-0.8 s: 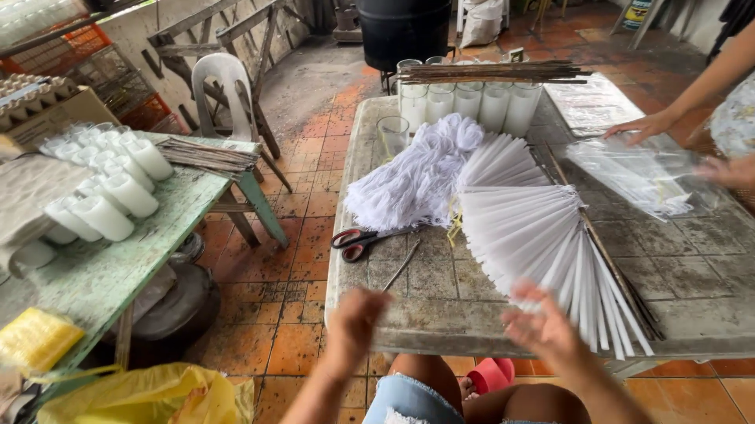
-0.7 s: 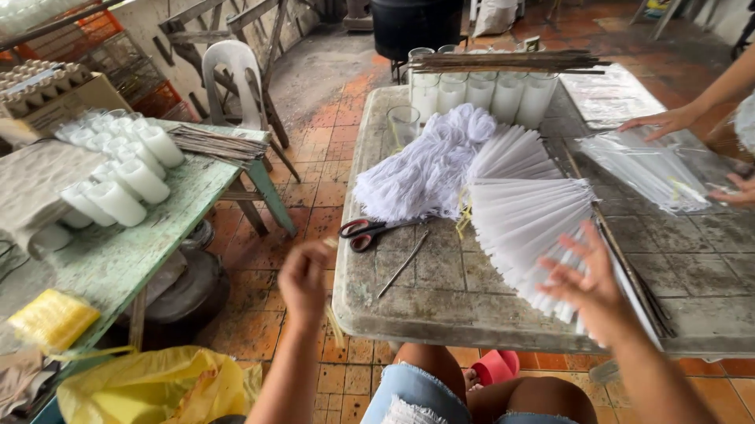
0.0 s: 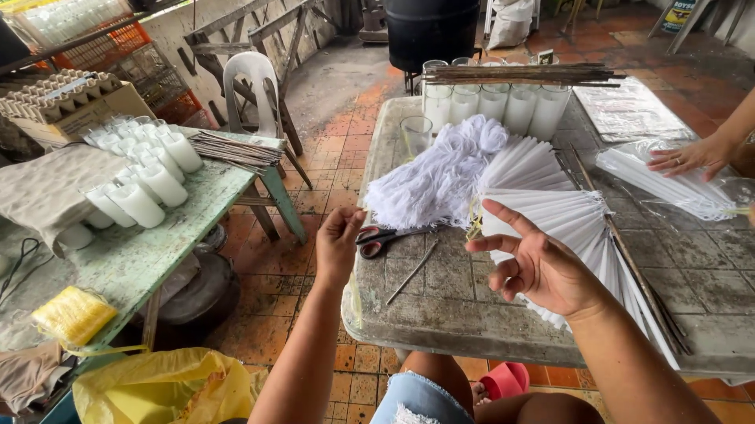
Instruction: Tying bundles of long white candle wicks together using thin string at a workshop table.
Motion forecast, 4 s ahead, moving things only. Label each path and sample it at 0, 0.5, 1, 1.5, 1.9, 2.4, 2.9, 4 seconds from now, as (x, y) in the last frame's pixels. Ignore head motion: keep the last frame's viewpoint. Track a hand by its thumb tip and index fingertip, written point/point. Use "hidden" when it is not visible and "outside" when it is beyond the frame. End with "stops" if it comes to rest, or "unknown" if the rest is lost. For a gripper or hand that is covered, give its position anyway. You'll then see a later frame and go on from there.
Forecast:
yellow plastic tying string: (353, 289) (358, 308) (358, 308) (408, 354) (399, 347) (387, 338) (444, 349) (467, 341)
long metal needle: (413, 272) (413, 272) (440, 256) (473, 265) (498, 312) (519, 343) (509, 325) (482, 280)
left hand: (364, 215)/(366, 219) (420, 262)/(415, 265) (419, 267)/(413, 270) (448, 295)/(446, 300) (454, 296)/(455, 296) (475, 312)/(480, 313) (474, 279)/(474, 275) (469, 279)/(468, 279)
right hand: (540, 239)/(488, 204) (478, 278)/(467, 269) (462, 284)/(461, 267) (489, 301)/(478, 267) (493, 295)/(479, 288) (483, 313)/(481, 315) (489, 291)/(476, 276) (473, 299)/(464, 281)

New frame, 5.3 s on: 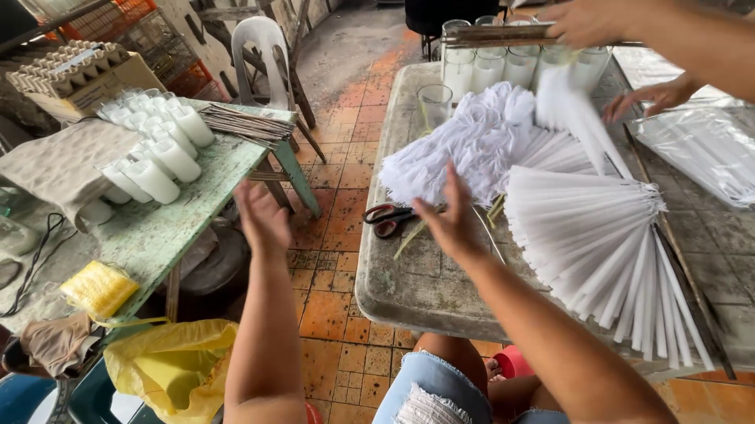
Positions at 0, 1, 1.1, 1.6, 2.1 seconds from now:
yellow plastic tying string: (409, 239) (448, 212) (447, 212) (450, 226) (405, 271)
long metal needle: (488, 234) (477, 221) (475, 220) (471, 224) (459, 246)
left hand: (232, 190)/(247, 182) (433, 225)/(426, 220) (432, 227)/(427, 225) (431, 248)/(427, 242) (447, 222)/(437, 237)
right hand: (407, 202)/(442, 165) (484, 238)/(488, 227) (486, 233)/(489, 230) (486, 245)/(491, 228) (487, 263)/(476, 248)

